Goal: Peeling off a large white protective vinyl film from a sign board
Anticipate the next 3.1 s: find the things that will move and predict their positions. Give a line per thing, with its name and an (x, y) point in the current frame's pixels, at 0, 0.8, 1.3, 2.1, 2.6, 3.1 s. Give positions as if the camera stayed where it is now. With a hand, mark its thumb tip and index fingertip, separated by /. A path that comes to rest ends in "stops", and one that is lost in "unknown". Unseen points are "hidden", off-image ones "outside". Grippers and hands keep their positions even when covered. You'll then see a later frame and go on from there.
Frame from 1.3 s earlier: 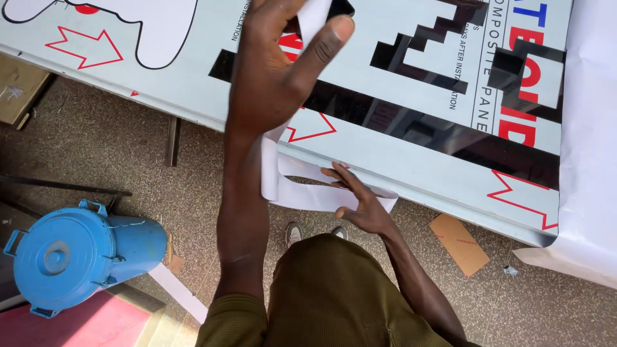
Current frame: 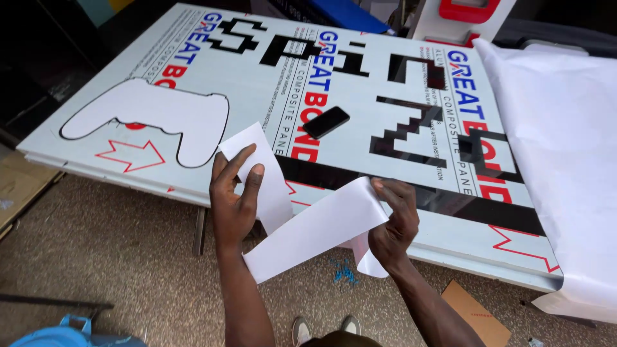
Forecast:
long white strip of vinyl backing film: (313, 227) (319, 190) (325, 159) (315, 133) (328, 127) (331, 162)
left hand: (258, 165)/(255, 143) (322, 166)/(333, 139) (331, 133)/(336, 121) (249, 93)/(241, 74) (210, 73)/(197, 61) (204, 72)/(194, 62)
right hand: (367, 201)/(375, 184) (333, 156)/(339, 137) (334, 167)/(356, 130) (449, 146)/(445, 126) (492, 142)/(526, 126) (563, 180)/(554, 171)

